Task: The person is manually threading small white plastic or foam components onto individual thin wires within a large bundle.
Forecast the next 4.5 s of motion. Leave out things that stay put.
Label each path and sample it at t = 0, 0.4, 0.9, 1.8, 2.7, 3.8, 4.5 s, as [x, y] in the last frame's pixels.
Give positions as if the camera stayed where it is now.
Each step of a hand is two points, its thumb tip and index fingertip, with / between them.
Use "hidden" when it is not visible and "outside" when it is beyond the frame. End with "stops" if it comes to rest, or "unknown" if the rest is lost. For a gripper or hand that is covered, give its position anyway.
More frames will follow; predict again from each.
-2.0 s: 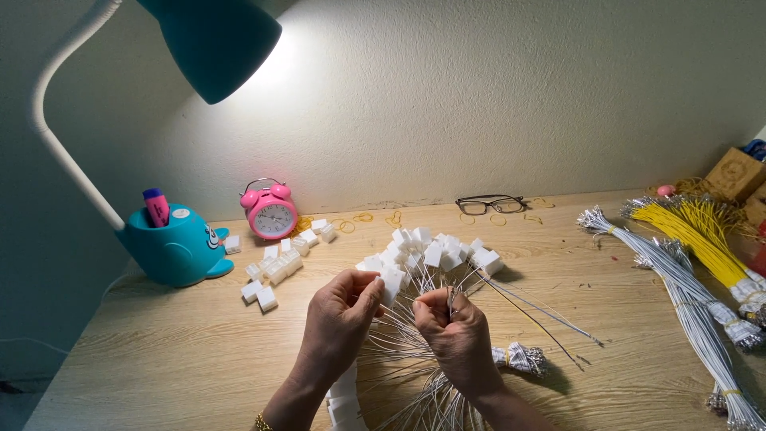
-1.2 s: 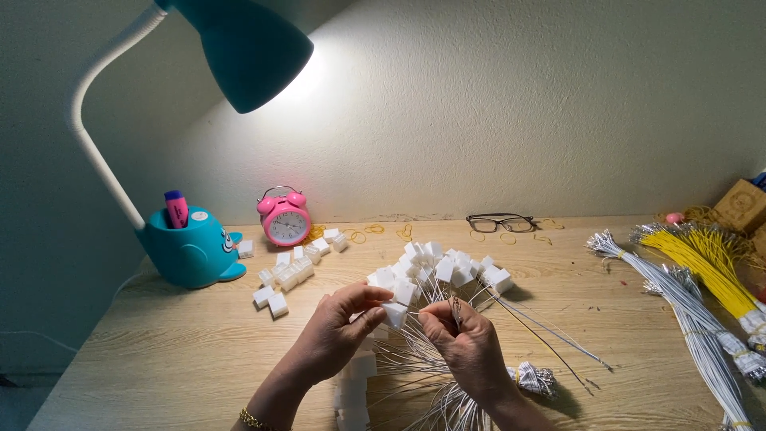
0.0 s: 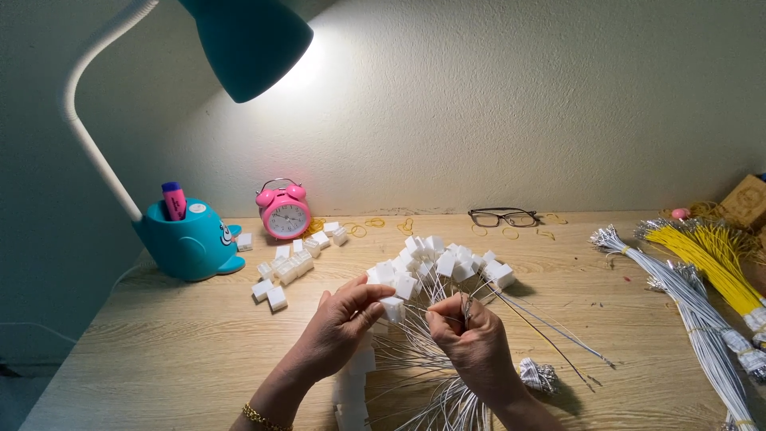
small white plastic connector: [391, 309] [395, 312] [398, 316] [402, 321] hidden hidden hidden
small white plastic connector: [276, 298] [276, 298] [276, 298] [276, 298] [276, 298] hidden [357, 289]
left hand: [383, 307]/[395, 297] [388, 311]/[398, 300] [388, 313]/[400, 303] [395, 319]/[403, 314] [404, 314]/[402, 289] [271, 300]/[278, 297] [367, 303]/[370, 273]
right hand: [429, 323]/[431, 322] [426, 324]/[430, 328] [424, 327]/[425, 333] [420, 323]/[420, 330] [418, 326]/[404, 332] [422, 327]/[421, 330] [423, 324]/[422, 328]

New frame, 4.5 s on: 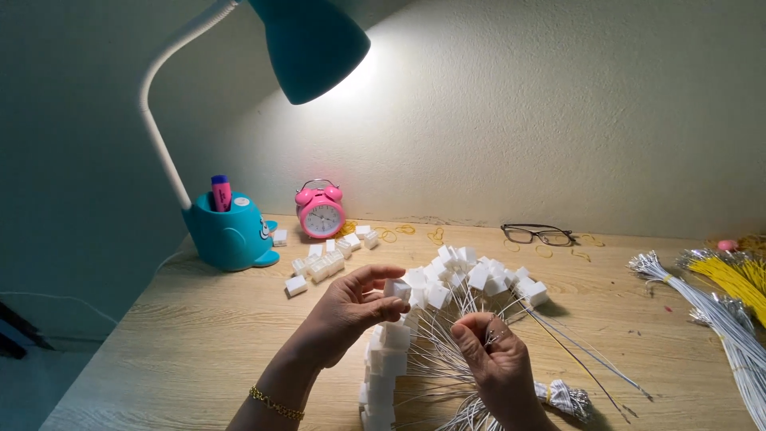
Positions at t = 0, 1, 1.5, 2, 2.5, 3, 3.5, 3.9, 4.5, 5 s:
small white plastic connector: [397, 291] [411, 296] [413, 299] [419, 307] [430, 318] [432, 316] [438, 320] [429, 316] hidden hidden
left hand: [404, 307]/[407, 277] [403, 305]/[413, 282] [400, 293]/[412, 278] [408, 303]/[421, 288] [422, 316]/[433, 299] [424, 314]/[433, 299] [428, 318]/[438, 305] [419, 313]/[431, 299] [441, 311]/[445, 288] [429, 307]/[423, 306]
right hand: [455, 333]/[454, 337] [461, 327]/[463, 336] [460, 326]/[463, 337] [458, 326]/[462, 339] [454, 329]/[455, 339] [454, 327]/[449, 330] [458, 327]/[455, 335] [457, 323]/[446, 320] [445, 330]/[444, 349] [451, 335]/[449, 332]

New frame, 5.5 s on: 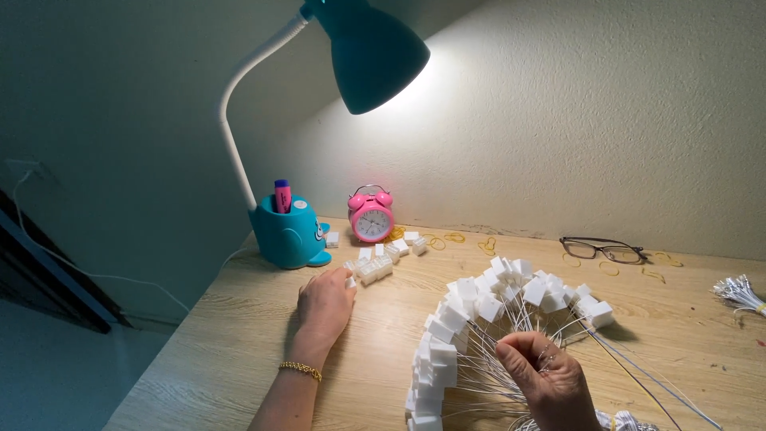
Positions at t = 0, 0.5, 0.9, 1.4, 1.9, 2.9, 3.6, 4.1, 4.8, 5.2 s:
white wire bundle with connectors: [497, 358] [504, 363] [505, 362] [507, 362] [506, 361] [511, 364] stops
small white plastic connector: [351, 283] [414, 291] [456, 317] [460, 327] [465, 332] [472, 335] [472, 338] [465, 331] [472, 335] [476, 337]
left hand: [353, 288]/[351, 278] [416, 311]/[422, 277] [444, 315]/[463, 304] [451, 326]/[464, 315] [454, 331]/[468, 316] [464, 332]/[476, 322] [463, 337]/[476, 324] [456, 331]/[469, 317] [464, 335]/[475, 323] [467, 340]/[477, 326]
right hand: [501, 352]/[499, 353] [505, 352]/[498, 354] [508, 350]/[510, 362] [507, 353]/[511, 365] [501, 356]/[507, 369] [507, 350]/[509, 359] [505, 353]/[508, 362] [512, 354]/[523, 366] stops

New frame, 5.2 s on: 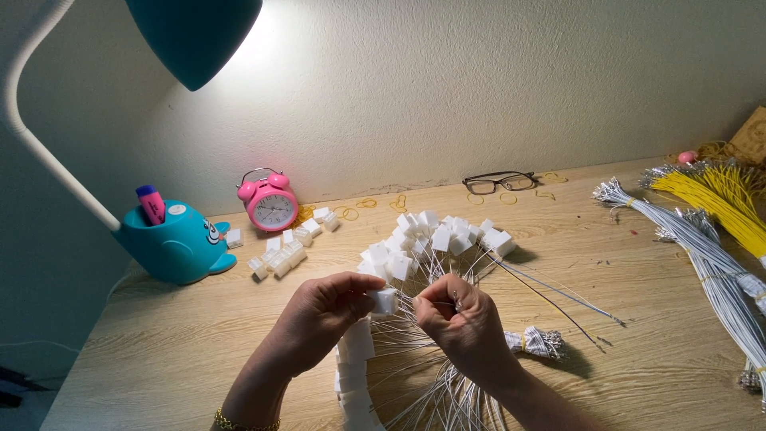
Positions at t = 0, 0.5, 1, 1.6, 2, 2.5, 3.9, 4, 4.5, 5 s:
right hand: [418, 306]/[426, 316] [415, 311]/[416, 318] [412, 311]/[412, 317] [411, 307]/[408, 311] [411, 305]/[410, 313] [411, 309]/[411, 316] stops

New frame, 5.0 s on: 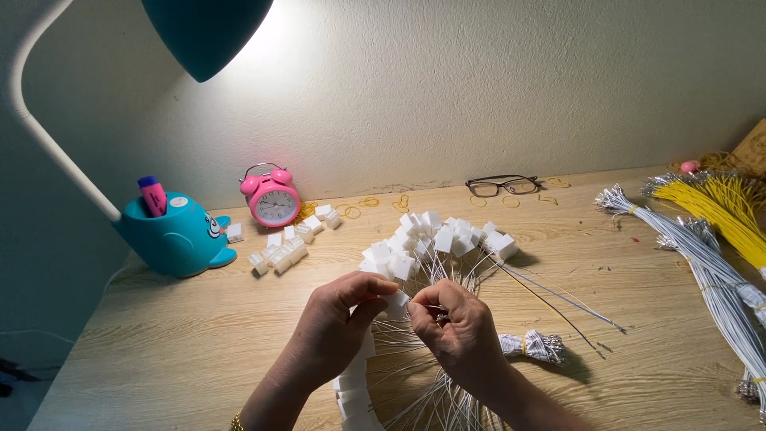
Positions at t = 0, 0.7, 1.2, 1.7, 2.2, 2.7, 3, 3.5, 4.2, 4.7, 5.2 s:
small white plastic connector: [333, 219] [333, 219] [333, 219] [333, 219] [333, 219] [333, 219] [334, 223] [338, 232] [347, 253] [383, 264] [394, 272]
left hand: [386, 302]/[396, 295] [378, 298]/[392, 289] [411, 355]/[418, 315] outside/[599, 400] [389, 296]/[387, 267] [405, 290]/[405, 292] [329, 231]/[326, 212] [323, 214]/[327, 215] [339, 270]/[344, 234] [387, 265]/[395, 233] [382, 269]/[392, 256]
right hand: [414, 310]/[418, 317] [414, 303]/[416, 312] [437, 281]/[419, 279] [437, 284]/[439, 304] [423, 306]/[415, 301] [429, 302]/[423, 303] [435, 296]/[436, 293] [425, 299]/[423, 301] [433, 294]/[430, 290] [438, 299]/[437, 304] [432, 309]/[441, 316]

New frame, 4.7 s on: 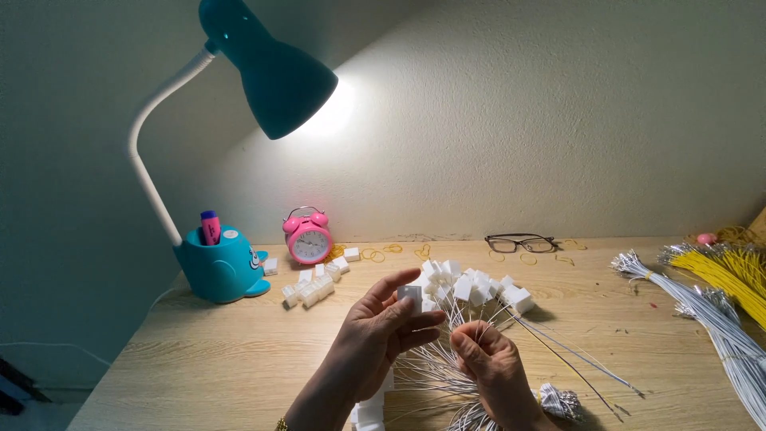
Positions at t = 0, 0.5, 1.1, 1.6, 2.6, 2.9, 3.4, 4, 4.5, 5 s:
white wire bundle with connectors: [437, 360] [440, 359] [443, 358] [444, 357] [445, 358] [445, 360] [442, 359] [435, 357] [440, 352] [438, 345]
small white plastic connector: [409, 298] [418, 309] [420, 316] [422, 319] [437, 330] [439, 329] [423, 316] hidden hidden hidden
left hand: [413, 299]/[421, 272] [407, 304]/[416, 294] [412, 311]/[416, 302] [414, 313]/[416, 303] [432, 326]/[428, 321] [433, 324]/[432, 319] [422, 315]/[417, 305] [444, 322]/[442, 321] [343, 245]/[351, 235] [348, 255]/[353, 258]
right hand: [456, 340]/[455, 345] [450, 348]/[458, 356] [453, 339]/[464, 354] [451, 340]/[462, 354] [451, 337]/[450, 343] [453, 338]/[451, 343] [456, 333]/[437, 328] [445, 347]/[436, 356] [458, 343]/[453, 346] [455, 347]/[452, 347]

